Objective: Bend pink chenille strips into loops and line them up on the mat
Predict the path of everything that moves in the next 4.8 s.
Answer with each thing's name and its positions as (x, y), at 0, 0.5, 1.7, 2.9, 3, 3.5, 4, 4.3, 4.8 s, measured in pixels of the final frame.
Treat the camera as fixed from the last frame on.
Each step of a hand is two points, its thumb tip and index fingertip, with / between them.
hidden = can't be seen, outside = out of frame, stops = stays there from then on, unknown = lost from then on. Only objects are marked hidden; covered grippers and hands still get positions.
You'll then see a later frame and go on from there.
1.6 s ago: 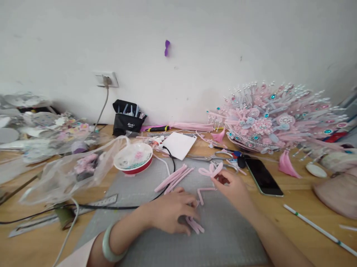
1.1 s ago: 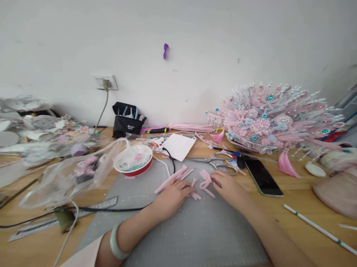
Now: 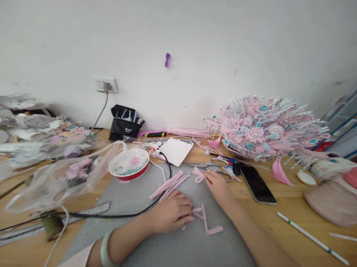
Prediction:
bunch of pink chenille loops: (199, 175) (200, 183) (195, 178) stops
bent pink chenille strip: (207, 226) (207, 226) (204, 214) (196, 204) (197, 205) (197, 206) (194, 198) (193, 196) (196, 196)
bent pink chenille strip: (196, 213) (193, 212) (190, 202) (191, 204) (191, 204) (192, 205) (190, 196) (190, 195) (194, 196)
left hand: (193, 220)/(192, 221) (193, 215)/(194, 216) (185, 212)/(178, 212) (184, 205)/(184, 210) (185, 205)/(184, 210) (186, 204)/(186, 204) (184, 201)/(189, 193) (186, 203)/(189, 201) (188, 205)/(194, 201)
right hand: (207, 178)/(200, 176) (209, 189)/(203, 192) (209, 227)/(213, 224) (200, 199)/(189, 194) (197, 200)/(187, 193) (195, 200)/(195, 201) (198, 194)/(196, 197) (199, 193)/(197, 196) (202, 195)/(200, 199)

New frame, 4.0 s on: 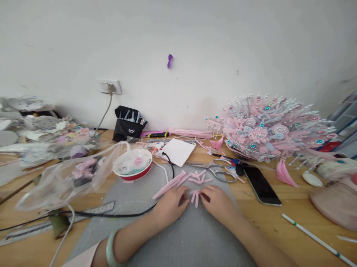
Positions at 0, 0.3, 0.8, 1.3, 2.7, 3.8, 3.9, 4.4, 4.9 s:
bent pink chenille strip: (197, 198) (196, 196) (199, 197) (206, 180) (208, 183) stops
bent pink chenille strip: (193, 197) (193, 195) (197, 196) (204, 178) stops
bundle of straight pink chenille strips: (172, 184) (172, 184) (172, 184) (174, 183) (163, 184) stops
pink chenille strip: hidden hidden hidden hidden (195, 211) (193, 220) (193, 220) (196, 213) (194, 204)
left hand: (188, 201)/(192, 193) (189, 203)/(193, 201) (191, 205)/(197, 201) (173, 184)/(171, 185) (198, 204)/(200, 221) (192, 209)/(196, 212) (192, 209)/(198, 212) (195, 213)/(200, 199) (193, 211)/(200, 196)
right hand: (202, 194)/(199, 197) (203, 193)/(200, 196) (205, 195)/(203, 199) (215, 182)/(207, 177) (200, 193)/(198, 194) (193, 221)/(193, 217) (192, 221)/(192, 217) (192, 205)/(191, 208) (193, 202)/(192, 203)

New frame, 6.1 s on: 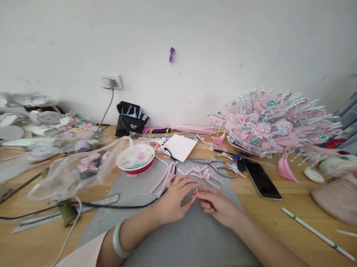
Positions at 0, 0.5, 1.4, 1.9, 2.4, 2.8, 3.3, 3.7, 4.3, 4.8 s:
left hand: (192, 200)/(201, 187) (196, 202)/(200, 189) (197, 198)/(198, 195) (193, 186)/(193, 198) (196, 188)/(201, 199) (198, 191)/(199, 201) (199, 193)/(194, 201) (200, 193)/(196, 199) (196, 196)/(191, 204) (191, 193)/(186, 199)
right hand: (195, 194)/(195, 197) (196, 195)/(194, 195) (198, 189)/(196, 192) (198, 190)/(197, 190) (198, 190)/(196, 194) (196, 193)/(196, 198) (199, 190)/(198, 192) (200, 187)/(200, 191) (201, 187)/(201, 191) (201, 185)/(202, 189)

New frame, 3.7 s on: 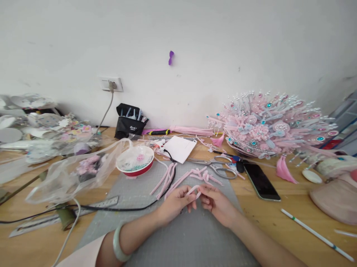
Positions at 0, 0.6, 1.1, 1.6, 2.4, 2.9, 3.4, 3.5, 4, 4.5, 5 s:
pink chenille strip: (195, 191) (195, 190) (195, 188) (194, 187) (195, 191) (195, 191) (196, 192) (196, 193) (194, 198) (192, 198) (190, 196)
left hand: (199, 194)/(195, 200) (195, 198)/(191, 206) (190, 195)/(185, 200) (191, 189)/(192, 202) (196, 192)/(193, 199) (197, 192)/(192, 197) (197, 192)/(192, 197) (194, 190)/(192, 198) (190, 189)/(189, 199) (188, 187)/(188, 197) (190, 188)/(188, 195)
right hand: (199, 189)/(200, 193) (200, 188)/(200, 192) (200, 186)/(201, 190) (195, 191)/(196, 198) (195, 193)/(195, 198) (194, 192)/(197, 200) (193, 194)/(194, 199) (193, 198)/(193, 201) (194, 205)/(191, 205) (193, 205)/(194, 205) (192, 203)/(194, 206)

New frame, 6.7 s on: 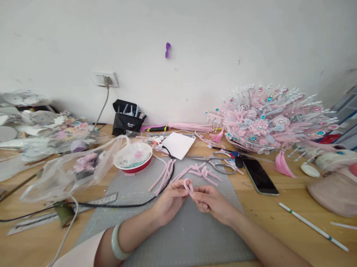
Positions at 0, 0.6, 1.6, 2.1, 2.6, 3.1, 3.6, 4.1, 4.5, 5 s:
left hand: (191, 192)/(191, 184) (191, 193)/(192, 185) (194, 191)/(191, 191) (196, 191)/(190, 192) (197, 194)/(192, 194) (197, 193)/(194, 194) (197, 193)/(195, 196) (195, 193)/(195, 197) (194, 190)/(192, 196) (194, 189)/(191, 196)

